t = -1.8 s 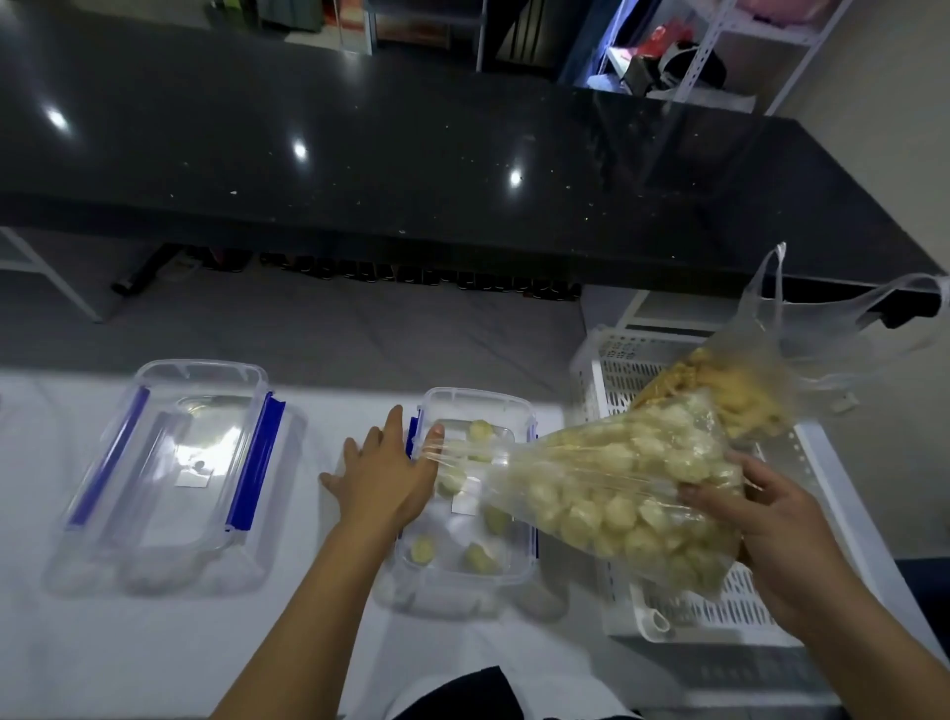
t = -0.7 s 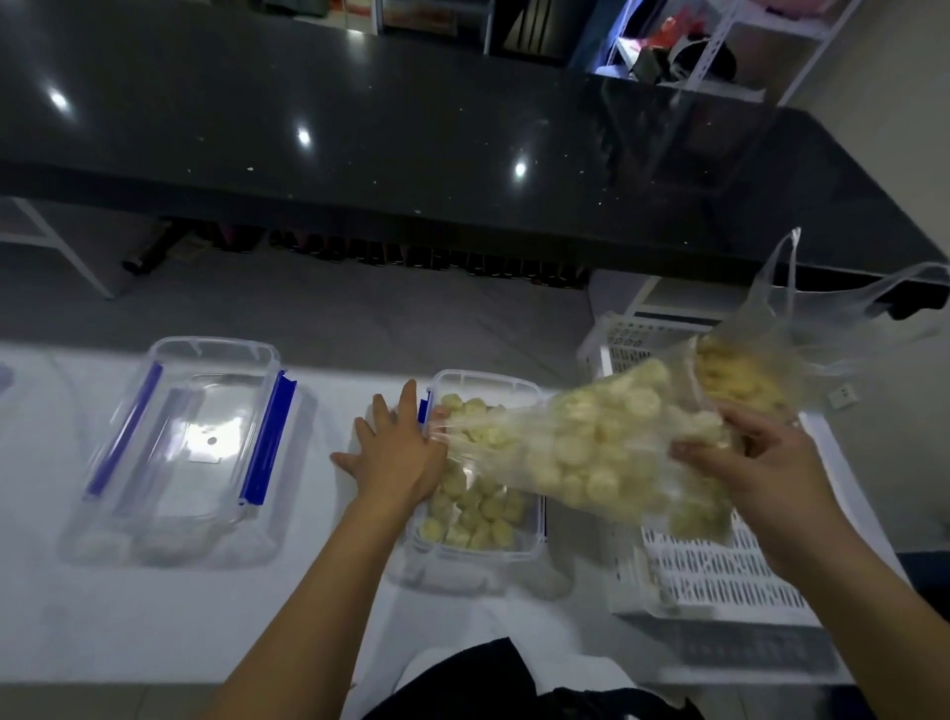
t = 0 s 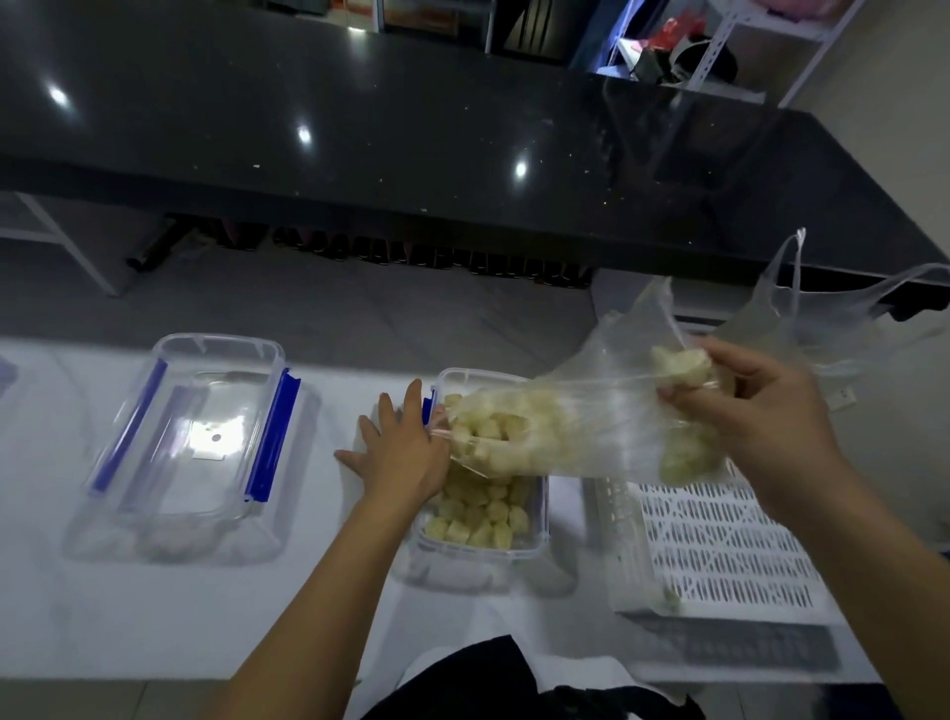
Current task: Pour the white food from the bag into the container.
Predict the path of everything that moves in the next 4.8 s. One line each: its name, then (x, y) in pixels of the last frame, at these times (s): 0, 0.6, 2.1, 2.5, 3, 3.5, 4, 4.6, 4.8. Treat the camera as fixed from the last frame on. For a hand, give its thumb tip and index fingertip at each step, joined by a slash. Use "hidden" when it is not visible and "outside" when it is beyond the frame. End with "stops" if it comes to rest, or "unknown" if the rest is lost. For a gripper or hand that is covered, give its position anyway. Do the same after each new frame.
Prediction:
clear plastic bag for white food: (601, 416) (569, 416) (497, 416) (505, 400) (518, 397) (579, 380) (599, 321) (772, 450) (762, 514)
left hand: (439, 420)/(413, 380) (504, 382)/(493, 300) (561, 306)/(563, 314) (527, 281)/(534, 287) (472, 240)/(485, 241) (510, 423)/(530, 376) (511, 351)/(520, 333) (714, 453)/(754, 404) (747, 529)/(787, 497)
right hand: (665, 388)/(674, 336) (601, 383)/(611, 329) (479, 500)/(487, 493) (553, 472)/(560, 488) (655, 380)/(654, 396) (571, 450)/(554, 439) (631, 412)/(632, 403) (912, 487)/(909, 495) (894, 535)/(890, 558)

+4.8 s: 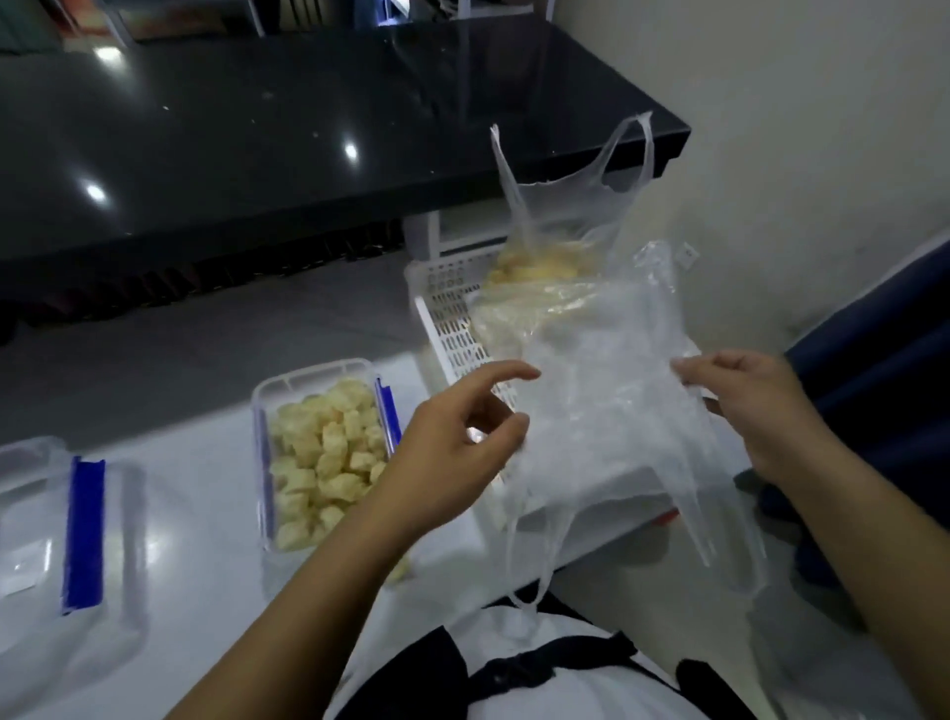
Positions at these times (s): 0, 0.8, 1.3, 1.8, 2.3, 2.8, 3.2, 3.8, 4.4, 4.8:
clear plastic bag for white food: (601, 386) (551, 409) (563, 403) stops
clear container with blue latches: (327, 463) (327, 463) (327, 463) (327, 463) (331, 457) (358, 500) (350, 491) (359, 510) (344, 478) (340, 470)
single piece of white food: (398, 569) (398, 569) (394, 559) (300, 486) hidden hidden hidden hidden hidden hidden
left hand: (524, 413)/(541, 371) (424, 555)/(413, 523) (412, 566)/(386, 544) (323, 479)/(288, 441) (204, 432)/(238, 438) (210, 476)/(256, 480) (198, 470)/(251, 481) (210, 489)/(258, 496) (207, 463)/(253, 467) (209, 452)/(256, 459)
right hand: (667, 361)/(675, 381) (575, 435)/(530, 394) (539, 482)/(485, 458) (508, 476)/(470, 443) (345, 400)/(365, 380) (391, 424)/(386, 470) (389, 397)/(370, 451) (384, 409)/(374, 457) (347, 391)/(347, 436) (346, 388)/(344, 433)

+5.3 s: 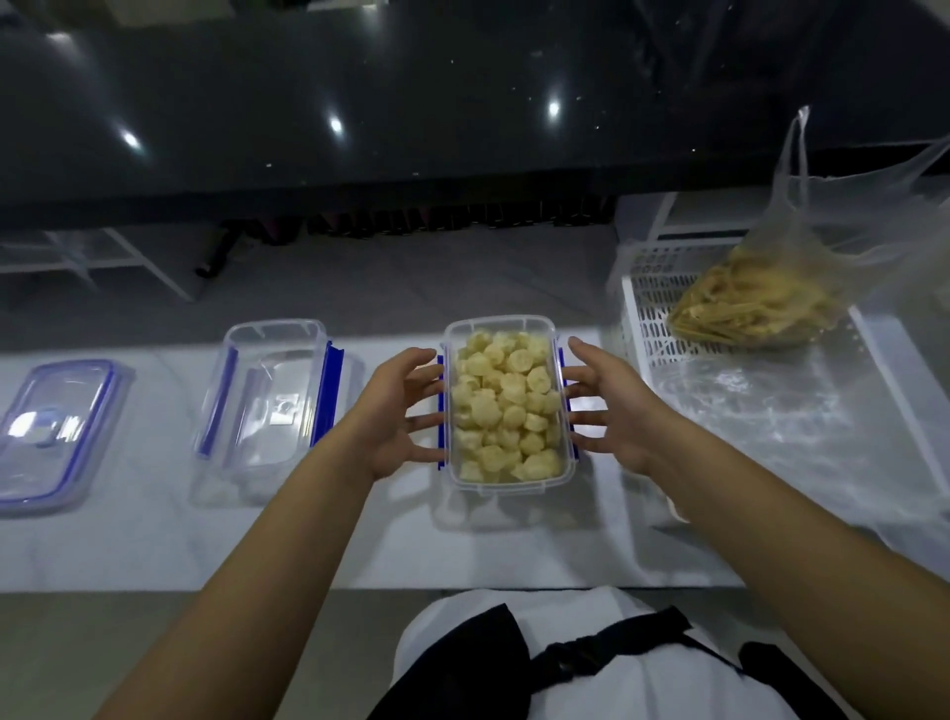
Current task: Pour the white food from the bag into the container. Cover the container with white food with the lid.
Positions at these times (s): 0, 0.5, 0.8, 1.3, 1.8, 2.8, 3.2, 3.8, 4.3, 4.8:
clear container with blue latches: (506, 408) (507, 408) (515, 409) (515, 409) (515, 409) (515, 409) (515, 409) (513, 419) (530, 416) (532, 408)
clear lid with blue rim: (52, 430) (52, 430) (52, 430) (52, 430) (30, 425) (324, 385) (486, 443) (497, 398) (472, 440) (471, 479)
left hand: (440, 358)/(465, 375) (471, 371)/(446, 346) (452, 458)/(395, 392) (180, 543)/(91, 512) (83, 459)/(8, 422) (346, 470)/(310, 353) (447, 455)/(435, 403) (445, 411)/(439, 379) (446, 426)/(447, 385) (449, 424)/(448, 388)
right hand: (565, 341)/(549, 380) (553, 378)/(555, 346) (505, 442)/(508, 368) (272, 532)/(272, 451) (102, 550)/(113, 480) (363, 424)/(419, 365) (511, 454)/(541, 387) (456, 438)/(512, 373) (435, 487)/(500, 398) (440, 551)/(504, 454)

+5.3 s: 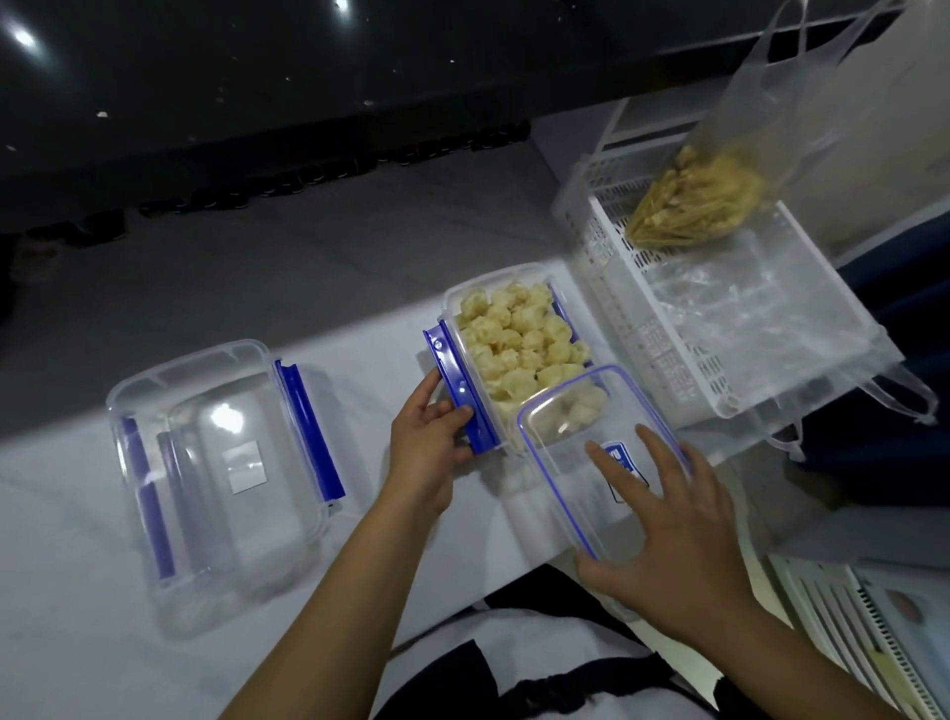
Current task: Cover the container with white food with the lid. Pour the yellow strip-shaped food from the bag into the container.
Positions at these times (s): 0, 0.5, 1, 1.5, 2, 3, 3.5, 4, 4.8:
clear container with blue latches: (517, 353) (513, 352) (517, 355) (519, 381) (510, 381) (496, 412) (505, 370) (496, 362) (496, 362)
clear lid with blue rim: (612, 472) (581, 423) (527, 344) (523, 371) (522, 371) (500, 401) (511, 361) (498, 357) (498, 357)
left hand: (468, 405)/(443, 367) (470, 401)/(447, 367) (462, 399)/(443, 361) (456, 403)/(443, 364) (489, 395)/(454, 346) (471, 441)/(427, 375) (497, 403)/(448, 337) (515, 397)/(494, 331) (798, 38)/outside
right hand: (578, 563)/(589, 448) (539, 492)/(564, 390) (477, 407)/(502, 317) (505, 445)/(501, 349) (501, 447)/(500, 349) (552, 401)/(556, 368) (553, 360)/(551, 321) (552, 387)/(545, 330) (898, 42)/(877, 50)

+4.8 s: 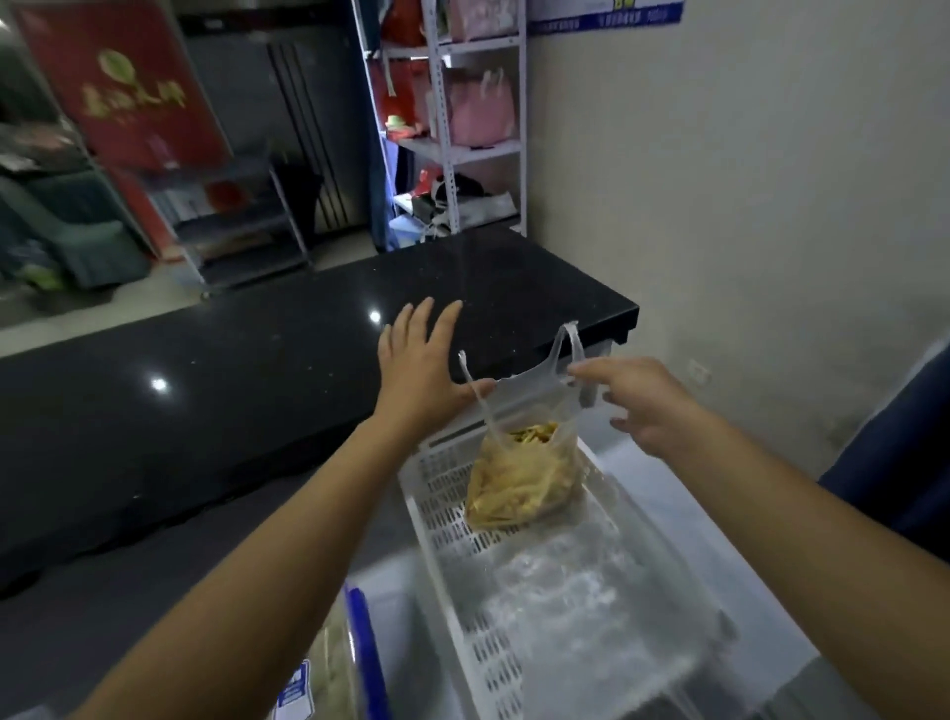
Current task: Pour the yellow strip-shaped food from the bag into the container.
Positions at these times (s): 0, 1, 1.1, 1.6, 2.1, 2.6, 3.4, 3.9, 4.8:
plastic bag of yellow food strips: (524, 468) (534, 455) (539, 442) (525, 507) outside outside (194, 688) (202, 651) (196, 610)
left hand: (491, 377)/(450, 300) (558, 314)/(495, 234) (571, 282)/(503, 193) (462, 279)/(356, 222) outside outside outside outside outside
right hand: (564, 369)/(570, 368) (676, 455)/(651, 428) (675, 450)/(658, 422) (591, 540)/(553, 507) outside outside outside/(77, 690) (83, 699)/(38, 664) (56, 675)/(41, 627)

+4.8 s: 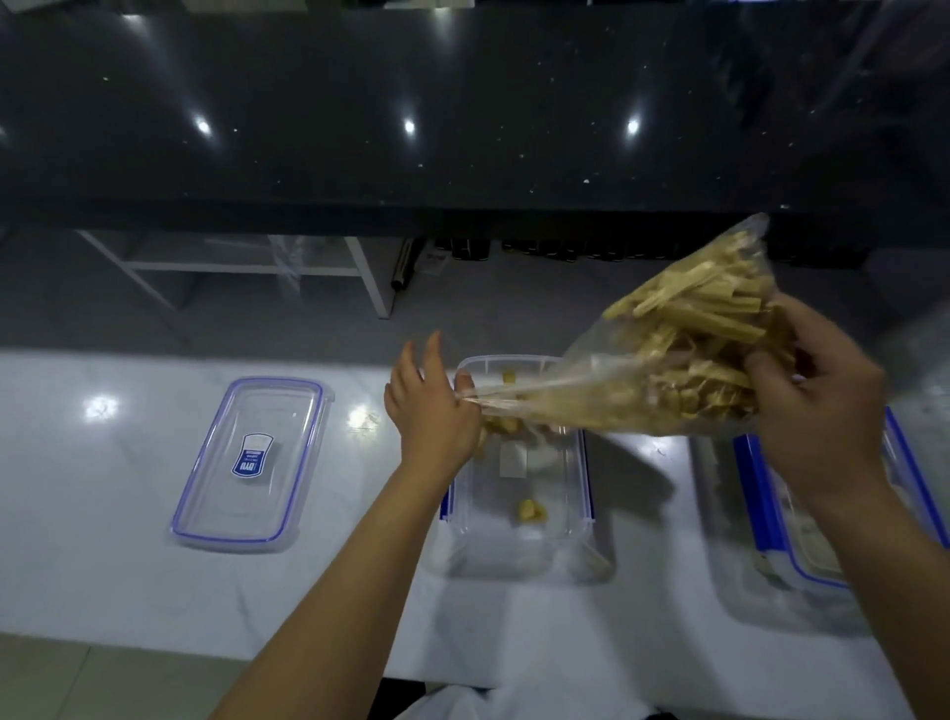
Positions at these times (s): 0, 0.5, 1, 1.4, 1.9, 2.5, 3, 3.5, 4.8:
plastic bag of yellow food strips: (675, 349) (672, 331) (648, 346) (624, 319) (572, 325) (516, 340) (526, 326) (520, 355) (517, 353)
left hand: (458, 368)/(436, 329) (453, 372)/(436, 336) (459, 382)/(440, 351) (460, 387)/(444, 359) (509, 447)/(457, 346) (518, 334)/(497, 232) (516, 310)/(495, 249) (518, 333)/(494, 291) (491, 334)/(463, 282)
right hand: (755, 352)/(744, 302) (754, 328)/(737, 284) (734, 326)/(717, 287) (711, 290)/(686, 253) (646, 285)/(618, 247) (558, 291)/(535, 259) (558, 278)/(541, 229) (590, 316)/(592, 275) (578, 247)/(556, 247)

